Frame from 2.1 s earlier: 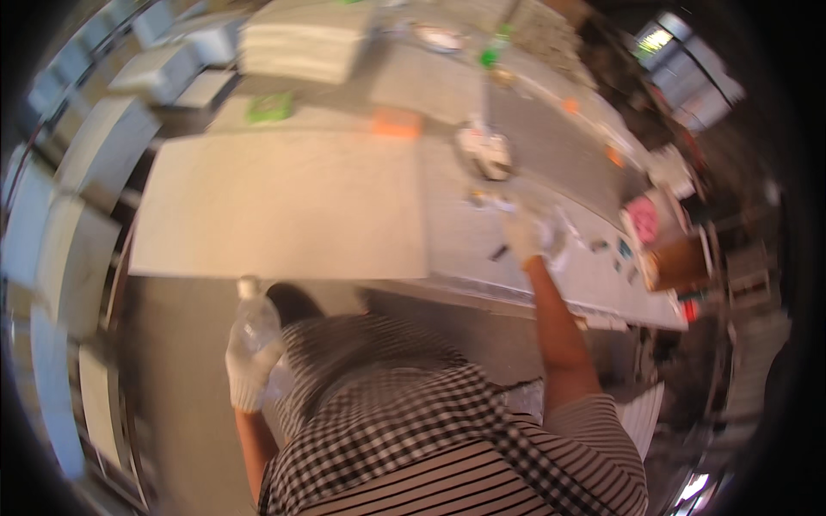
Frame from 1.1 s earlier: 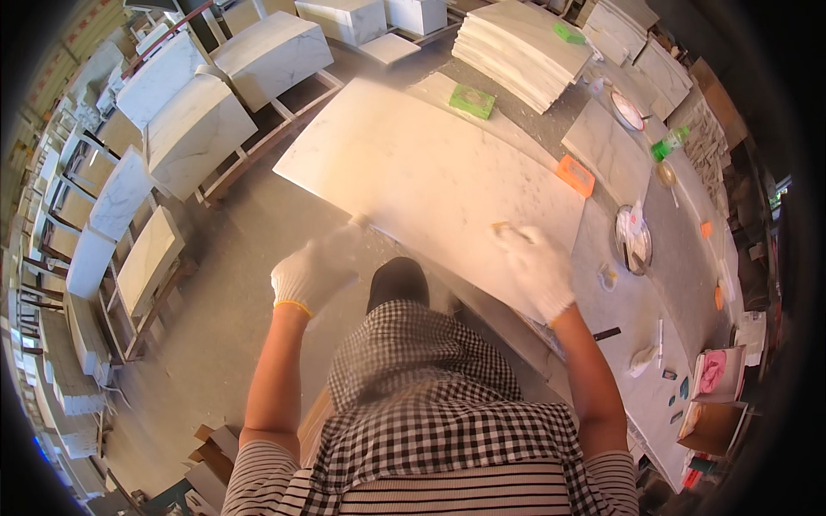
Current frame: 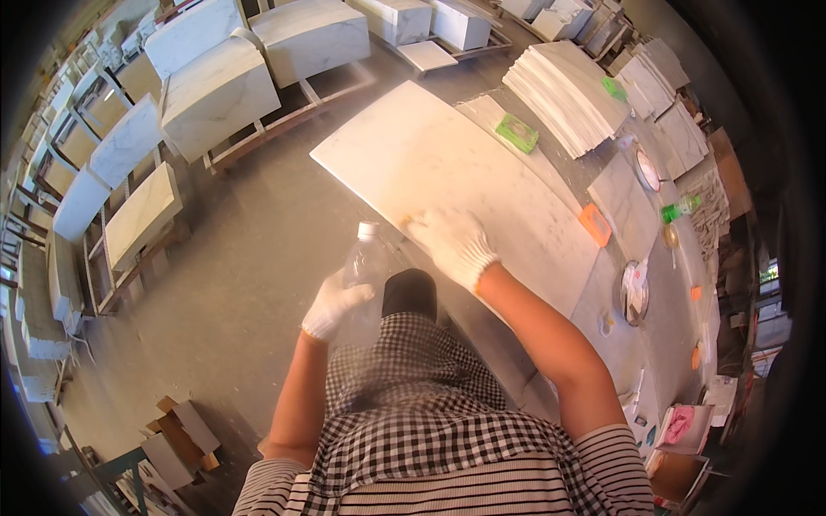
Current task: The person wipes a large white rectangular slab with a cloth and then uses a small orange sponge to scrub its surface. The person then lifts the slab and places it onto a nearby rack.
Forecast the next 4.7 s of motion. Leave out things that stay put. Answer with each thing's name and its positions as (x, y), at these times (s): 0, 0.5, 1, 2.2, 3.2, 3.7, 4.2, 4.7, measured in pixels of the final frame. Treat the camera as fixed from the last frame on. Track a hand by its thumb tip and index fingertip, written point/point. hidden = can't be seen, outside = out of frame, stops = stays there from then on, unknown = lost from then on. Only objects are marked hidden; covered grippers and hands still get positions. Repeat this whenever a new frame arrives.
clear plastic bottle with white cap: (361, 284) (351, 294) (352, 298) (505, 308) (651, 366) stops
small stained white cloth: (409, 223) (410, 228) (408, 227) hidden (615, 369) stops
left hand: (371, 289)/(372, 271) (360, 298)/(360, 282) (363, 304)/(359, 284) (522, 349)/(514, 293) (362, 312)/(363, 309) (435, 334)/(433, 321) (525, 338)/(526, 291) (520, 288)/(513, 238)
right hand: (418, 230)/(415, 225) (421, 234)/(414, 230) (417, 234)/(411, 230) (485, 355)/(501, 317) (634, 352)/(650, 358) (615, 375)/(638, 371) (545, 327)/(562, 308) (542, 309)/(560, 286)

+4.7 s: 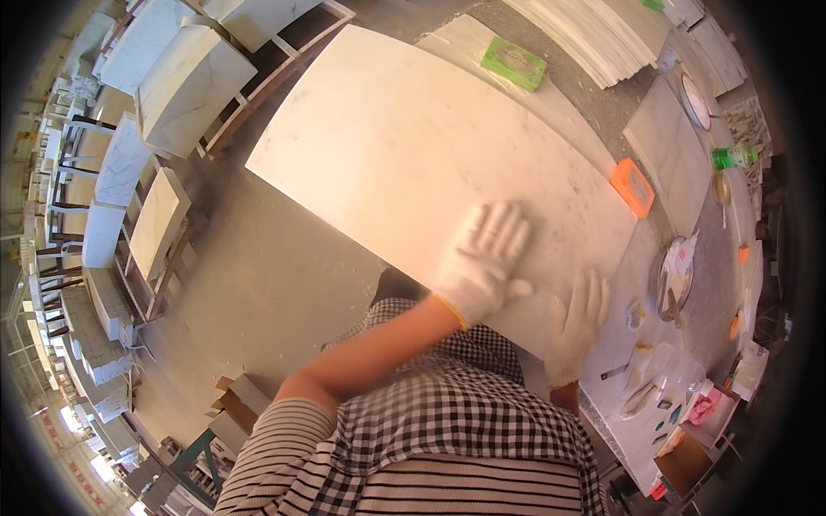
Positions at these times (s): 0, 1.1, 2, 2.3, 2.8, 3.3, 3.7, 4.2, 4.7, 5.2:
large white marble slab: (445, 174) (453, 177) (439, 182) (449, 205) (458, 205) (473, 200) (449, 201) (466, 199) (478, 210) (487, 204)
green sanding sponge: (514, 63) (514, 63) (514, 63) (514, 63) (514, 63) (514, 63) (514, 63) (551, 82) (642, 203) (672, 230)
left hand: (527, 280)/(519, 213) (301, 100)/(297, 123) (292, 148)/(300, 167) (289, 150)/(289, 159) (278, 136)/(289, 156) (312, 85)/(283, 74) (429, 104)/(422, 91) (430, 91)/(422, 89) (434, 80)/(419, 86) (439, 81)/(418, 89)
right hand: (557, 301)/(582, 273) (583, 303)/(590, 308) (592, 314)/(600, 315) (623, 293)/(624, 277) (590, 270)/(597, 263) (649, 250)/(660, 248) (535, 115)/(551, 76) (536, 78)/(559, 76) (628, 215)/(638, 202) (663, 233)/(666, 233)

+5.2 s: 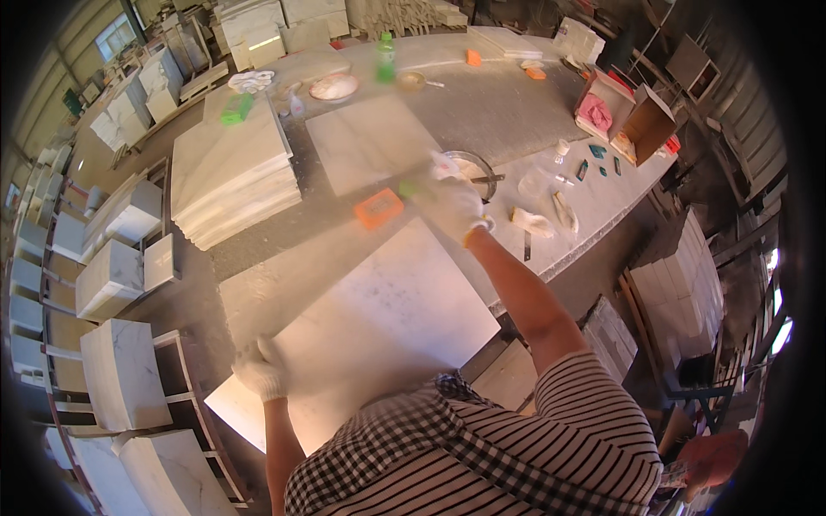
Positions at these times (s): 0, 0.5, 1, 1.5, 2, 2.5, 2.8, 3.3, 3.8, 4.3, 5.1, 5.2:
large white marble slab: (361, 329) (362, 337) (363, 338) (361, 338) (363, 339) (344, 366) (333, 360) (333, 372) (324, 386) (321, 391) (337, 379) (339, 378)
green sanding sponge: (413, 190) (426, 217) (418, 207) (413, 198) (377, 231) (338, 268) (349, 208) (213, 390) (209, 387) (205, 388) (240, 432) (237, 432)
left hand: (262, 336)/(263, 349) (260, 340)/(263, 348) (260, 338)/(263, 353) (259, 338)/(264, 351) (259, 339)/(263, 350) (268, 338)/(271, 350) (280, 326)/(283, 337) (287, 314)/(281, 310) (282, 319)/(275, 317) (274, 323)/(278, 324) (292, 316)/(284, 311) (297, 318)/(288, 314)
right hand: (416, 196)/(420, 185) (428, 228)/(430, 200) (420, 224)/(423, 196) (416, 210)/(418, 181) (373, 239)/(371, 228) (354, 272)/(337, 265) (356, 212)/(350, 191) (224, 387)/(205, 376) (220, 383)/(202, 370) (213, 385)/(198, 373) (247, 428)/(242, 421) (245, 428)/(245, 424)

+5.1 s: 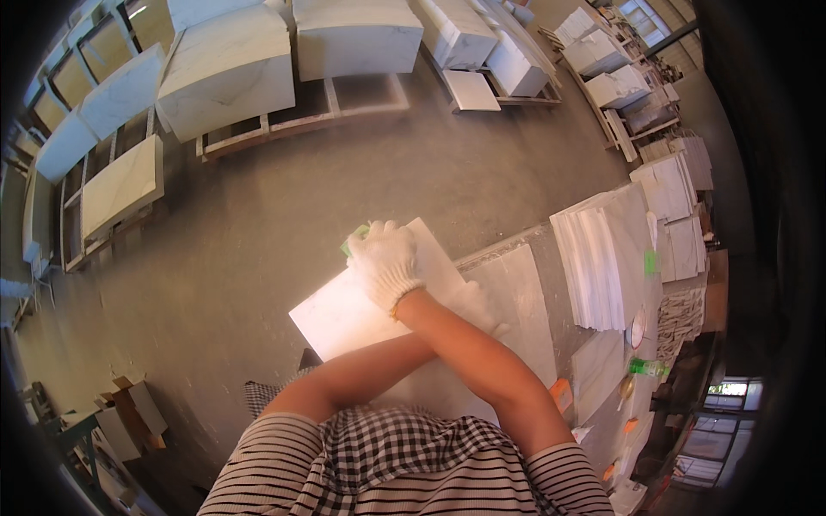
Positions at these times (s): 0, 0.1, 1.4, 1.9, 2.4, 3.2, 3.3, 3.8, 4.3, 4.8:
large white marble slab: (419, 361) (418, 362) (428, 350) (428, 337) (435, 348) (439, 360) (439, 359) (438, 356) stops
green sanding sponge: (357, 241) (360, 239) (553, 344) stops
left hand: (496, 329)/(493, 312) (491, 330)/(488, 314) (441, 219)/(414, 221) (327, 228)/(325, 252) (339, 251)/(328, 272) (336, 244)/(327, 261) (336, 243)/(327, 261) (334, 242)/(325, 258) (329, 244)/(319, 264) (352, 236)/(339, 237)
right hand: (362, 249)/(368, 242) (364, 250)/(366, 246) (558, 390)/(576, 383) (556, 422)/(569, 420) (561, 425)/(557, 418) (564, 424)/(555, 416) (563, 424)/(554, 417) (519, 397)/(541, 387) (440, 308)/(470, 284) (521, 395)/(536, 380)

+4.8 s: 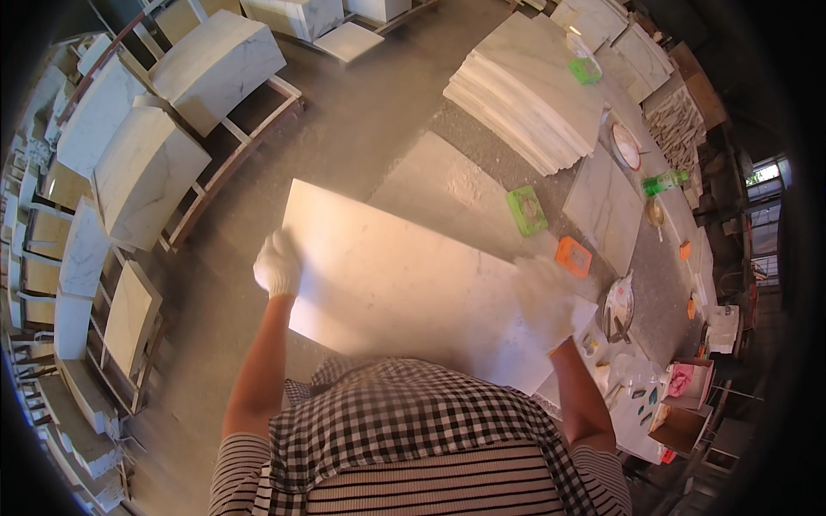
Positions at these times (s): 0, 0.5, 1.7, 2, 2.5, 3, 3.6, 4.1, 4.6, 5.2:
large white marble slab: (419, 286) (425, 288) (405, 282) (405, 283) (405, 282) (403, 281) (403, 281) (391, 283) (385, 280) (383, 279)
orange sanding sponge: (573, 255) (569, 253) (388, 208) (447, 228) (446, 225) (456, 230) (432, 221) (403, 209) (354, 190) (318, 176)
left hand: (279, 229)/(279, 237) (283, 192)/(292, 211) (284, 195)/(292, 214) (286, 196)/(293, 215) (287, 197)/(296, 216) (289, 197)/(296, 216) (292, 197)/(300, 217) (292, 198)/(305, 218) (297, 197)/(308, 217) (300, 198)/(310, 218)
right hand: (519, 279)/(525, 255) (573, 271)/(579, 235) (405, 220)/(394, 192) (450, 235)/(435, 207) (447, 233)/(433, 205) (458, 236)/(446, 210) (436, 231)/(427, 210) (409, 218)/(399, 194) (355, 195)/(346, 171) (322, 182)/(318, 161)

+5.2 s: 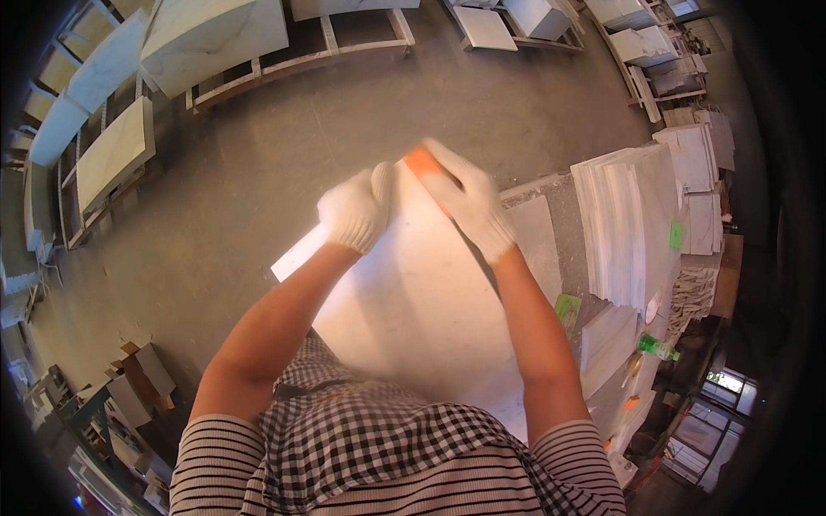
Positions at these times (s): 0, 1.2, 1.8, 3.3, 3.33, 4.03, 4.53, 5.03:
large white marble slab: (416, 303) (424, 310) (433, 327) (421, 334) stops
orange sanding sponge: (425, 164) (431, 179) (488, 260) (532, 350) (533, 349) (560, 400) (547, 376) (544, 368)
left hand: (385, 168)/(376, 190) (377, 159)/(367, 174) (377, 149)/(359, 164) (375, 145)/(356, 153) stops
right hand: (429, 177)/(432, 146) (443, 200)/(448, 172) (490, 279)/(504, 258) (539, 364)/(540, 358) (540, 365)/(541, 358) (556, 390)/(556, 390) (551, 381)/(549, 381) (551, 379)/(549, 373)

